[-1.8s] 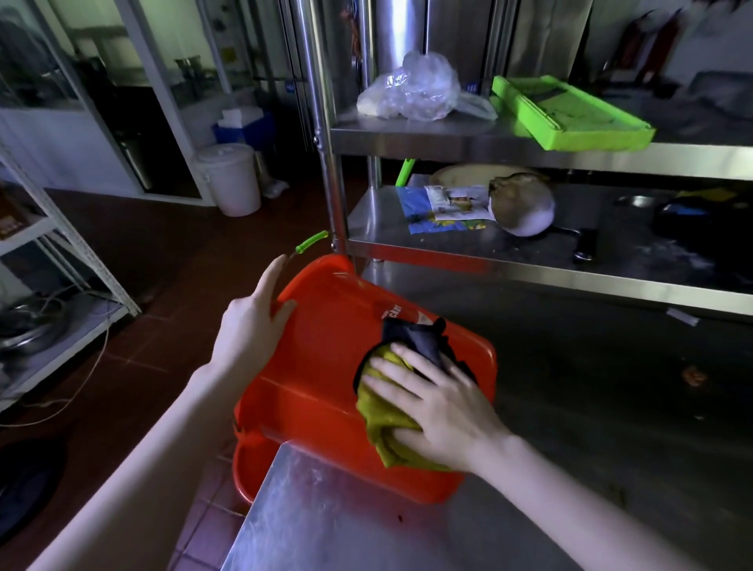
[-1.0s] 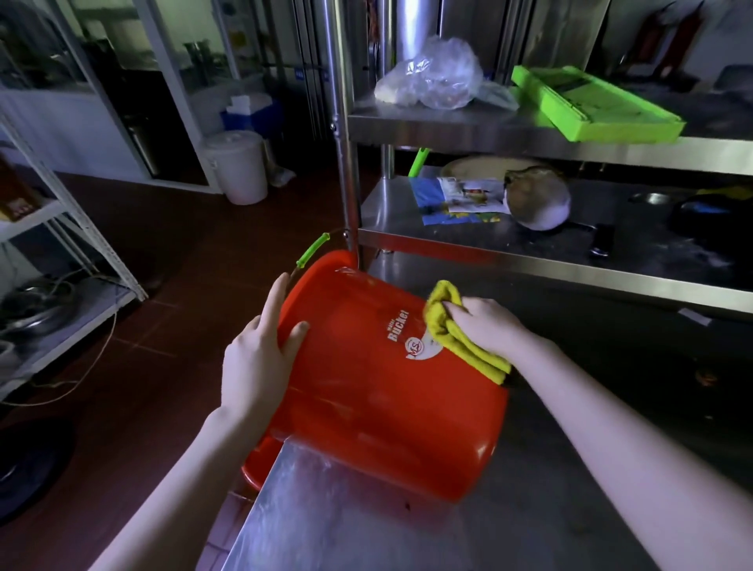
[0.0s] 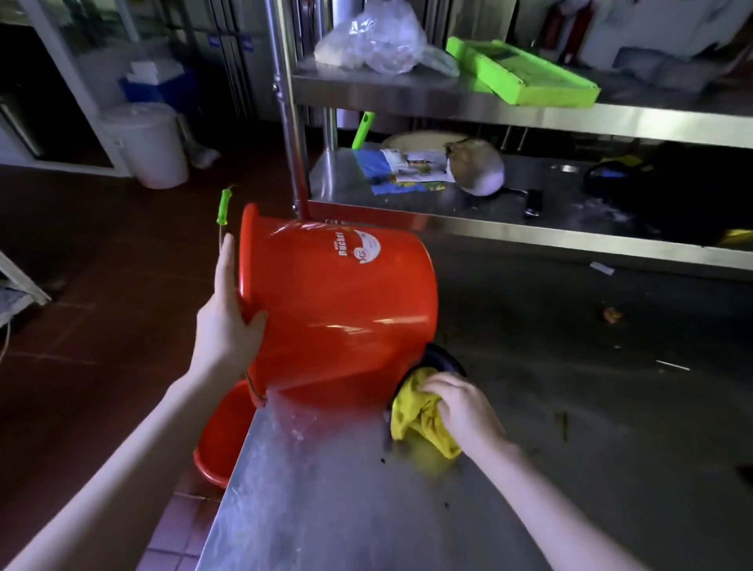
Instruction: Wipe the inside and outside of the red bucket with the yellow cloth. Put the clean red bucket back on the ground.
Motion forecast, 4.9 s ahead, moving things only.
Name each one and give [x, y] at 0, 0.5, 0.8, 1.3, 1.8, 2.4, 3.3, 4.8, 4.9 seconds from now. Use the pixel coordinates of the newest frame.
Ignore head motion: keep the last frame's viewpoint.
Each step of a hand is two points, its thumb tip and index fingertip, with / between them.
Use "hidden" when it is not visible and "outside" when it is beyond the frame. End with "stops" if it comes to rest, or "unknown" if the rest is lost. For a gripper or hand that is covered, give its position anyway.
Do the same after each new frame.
red plastic bucket: [335, 306] [331, 287] [300, 281] [311, 308] [308, 313] [114, 303] [80, 399] [163, 388] [163, 388]
yellow and dark gray cloth: [422, 406] [420, 442] stops
left hand: [261, 314]/[226, 234] [243, 303]/[192, 224] [250, 307]/[264, 245] [293, 374]/[336, 328] [200, 344]/[154, 316] outside outside [127, 415]/[124, 409] [148, 422]/[149, 412]
right hand: [445, 405]/[422, 390] [353, 327]/[357, 294] [358, 247]/[374, 214] [384, 290]/[427, 296] [382, 306]/[397, 302] [151, 329]/[194, 288] [106, 378]/[135, 355] [218, 400]/[226, 387] [234, 411]/[244, 398]

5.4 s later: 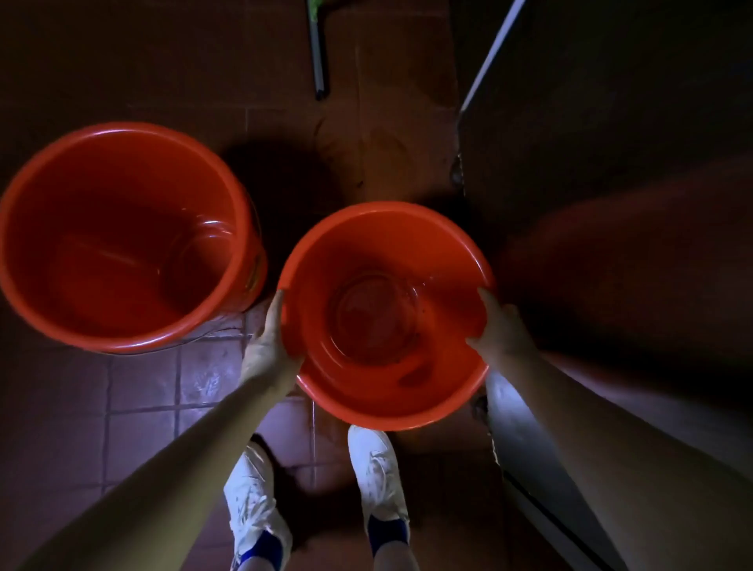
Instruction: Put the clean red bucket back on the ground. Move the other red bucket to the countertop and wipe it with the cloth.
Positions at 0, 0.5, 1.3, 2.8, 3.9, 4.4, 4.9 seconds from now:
red plastic bucket: [387, 314] [366, 336] hidden hidden hidden hidden hidden
left hand: [298, 355]/[278, 288] [239, 398]/[208, 312] unknown
right hand: [469, 337]/[482, 286] [503, 349]/[497, 292] unknown

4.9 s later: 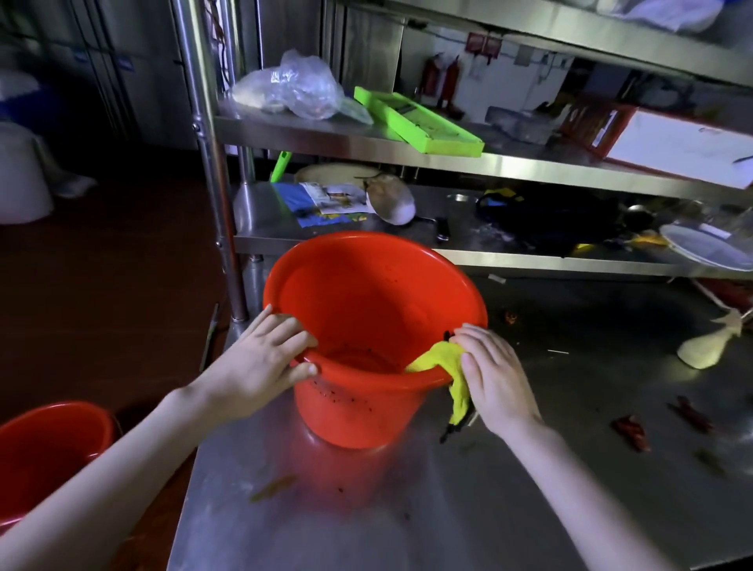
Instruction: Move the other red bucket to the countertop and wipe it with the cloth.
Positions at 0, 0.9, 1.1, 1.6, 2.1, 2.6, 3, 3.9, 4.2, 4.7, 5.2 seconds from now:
red plastic bucket: [372, 334] [386, 341] [386, 337] [384, 340] [378, 341] [385, 340] [374, 338] [375, 343] [371, 344] [369, 348] [371, 360]
yellow and dark gray cloth: [452, 374] [445, 403] [466, 362] [446, 402] [421, 443] [425, 413] [452, 378] [441, 388] [401, 441] [403, 439] [456, 364]
left hand: [317, 366]/[310, 350] [328, 364]/[322, 351] [334, 362]/[323, 352] [369, 382]/[343, 369] [376, 391]/[358, 367] [350, 378]/[341, 364] [386, 391]/[372, 377] [342, 381]/[321, 375] [358, 396]/[337, 388] [357, 405]/[360, 391] [312, 407]/[300, 385]
right hand: [465, 349]/[455, 339] [443, 350]/[444, 361] [470, 327]/[461, 334] [443, 351]/[446, 362] [401, 372]/[404, 386] [438, 354]/[438, 370] [449, 343]/[450, 352] [447, 340]/[445, 360] [384, 382]/[392, 394] [408, 373]/[409, 388] [464, 339]/[457, 352]

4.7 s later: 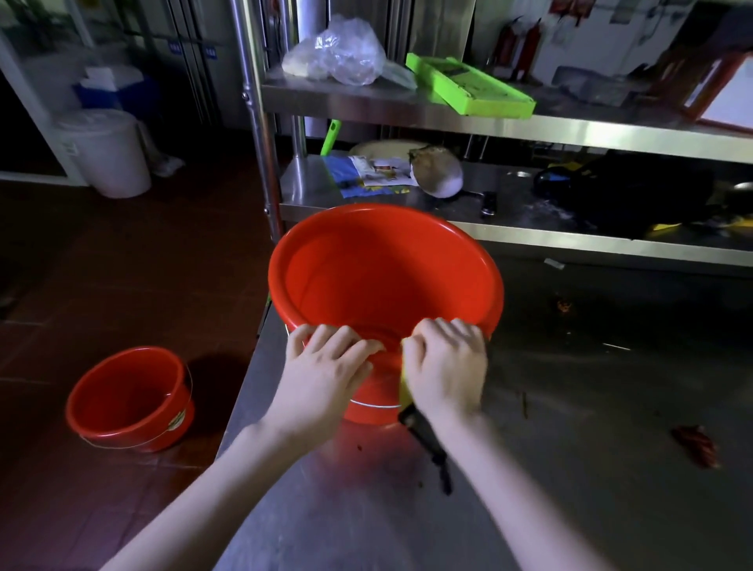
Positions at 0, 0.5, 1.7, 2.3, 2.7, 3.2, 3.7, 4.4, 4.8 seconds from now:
red plastic bucket: [384, 308] [386, 321] [394, 311] [394, 304] [389, 302] [377, 308] [352, 313] [356, 334] [371, 339]
yellow and dark gray cloth: [414, 403] [479, 337] [450, 382] [453, 399] [459, 343] [413, 396] [380, 412] [391, 407] [379, 406]
left hand: [365, 361]/[372, 350] [323, 357]/[317, 338] [335, 335]/[327, 314] [353, 350]/[343, 337] [363, 345]/[353, 332] [284, 325]/[274, 281] [234, 345]/[204, 292] [286, 391]/[234, 359] [275, 390]/[245, 353]
right hand: [421, 337]/[421, 352] [485, 310]/[479, 324] [444, 334]/[442, 342] [380, 340]/[384, 354] [467, 304]/[464, 324] [325, 420]/[353, 407] [338, 442]/[329, 425] [375, 487]/[371, 455] [357, 452]/[347, 422]

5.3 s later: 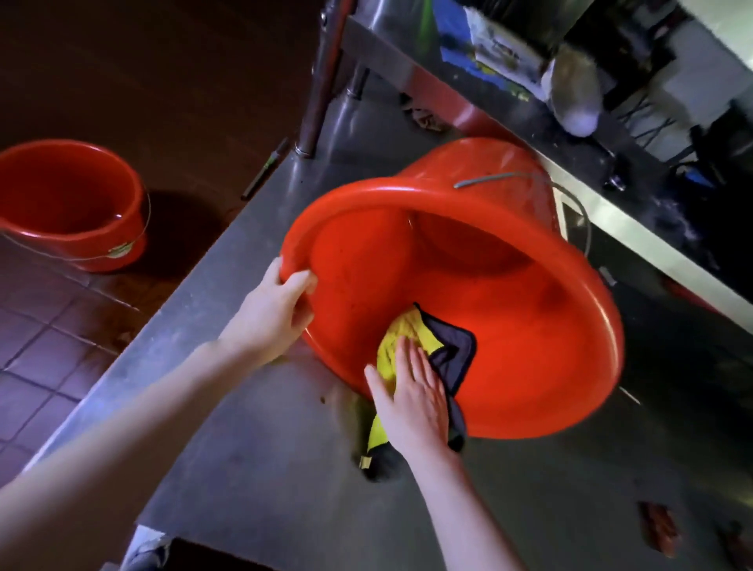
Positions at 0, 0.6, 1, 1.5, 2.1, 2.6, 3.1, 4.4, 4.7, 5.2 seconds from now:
red plastic bucket: [455, 292] [458, 268] [451, 254] [448, 252] [442, 249] [443, 249] [459, 273] [453, 253] [462, 259] [456, 251]
yellow and dark gray cloth: [421, 365] [396, 357] [399, 313] [383, 315] [368, 317] [409, 317] [357, 347] [403, 313] [432, 332] [384, 339]
left hand: [302, 311]/[311, 289] [316, 330]/[309, 306] [317, 332]/[306, 310] [316, 324]/[304, 310] [301, 319]/[306, 313] [280, 284]/[298, 245] [306, 325]/[312, 293] [298, 243]/[320, 194] [320, 305]/[328, 266] [330, 320]/[327, 287]
right hand: [372, 367]/[405, 331] [352, 353]/[364, 318] [393, 253]/[404, 232] [383, 252]/[396, 230] [375, 251]/[393, 228] [395, 255]/[404, 233] [328, 325]/[343, 296] [395, 253]/[404, 233] [421, 271]/[430, 251] [384, 269]/[399, 244]

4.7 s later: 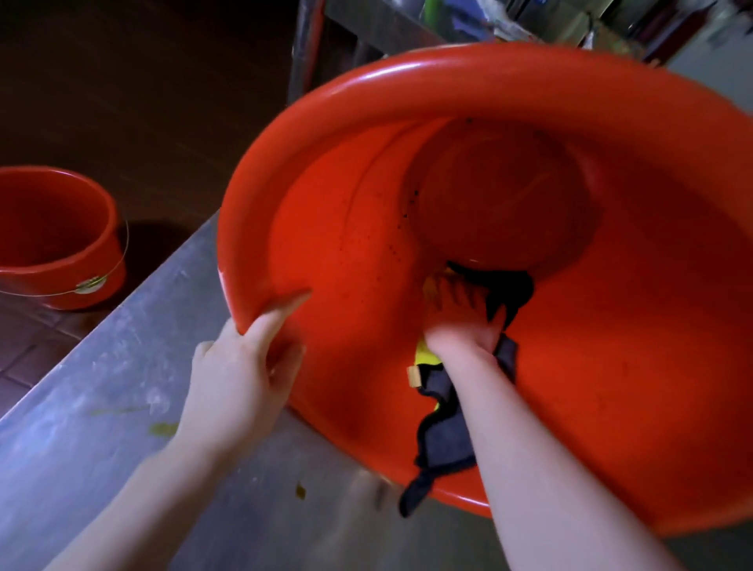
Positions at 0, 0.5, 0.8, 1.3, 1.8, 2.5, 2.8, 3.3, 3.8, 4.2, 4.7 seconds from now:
red plastic bucket: [500, 277] [489, 266] [491, 264] [484, 267] [486, 265] [515, 286] [513, 296] [499, 278] [504, 281] [533, 317] [500, 270]
yellow and dark gray cloth: [453, 377] [391, 390] [380, 401] [384, 351] [388, 347] [455, 400] [376, 424] [381, 413] [408, 362] [488, 398] [392, 425]
left hand: [298, 347]/[309, 291] [313, 369]/[308, 321] [314, 369]/[310, 325] [301, 363]/[307, 322] [316, 372]/[323, 327] [313, 371]/[334, 317] [318, 382]/[335, 337] [321, 387]/[335, 344] [289, 354]/[311, 291] [309, 374]/[322, 366] [322, 395]/[315, 388]
right hand: [436, 298]/[445, 273] [388, 295]/[407, 264] [363, 316]/[383, 277] [383, 264]/[401, 235] [388, 255]/[403, 230] [437, 313]/[449, 285] [339, 373]/[361, 328] [345, 352]/[370, 306] [407, 273]/[420, 248] [463, 317]/[469, 290] [363, 347]/[376, 302]

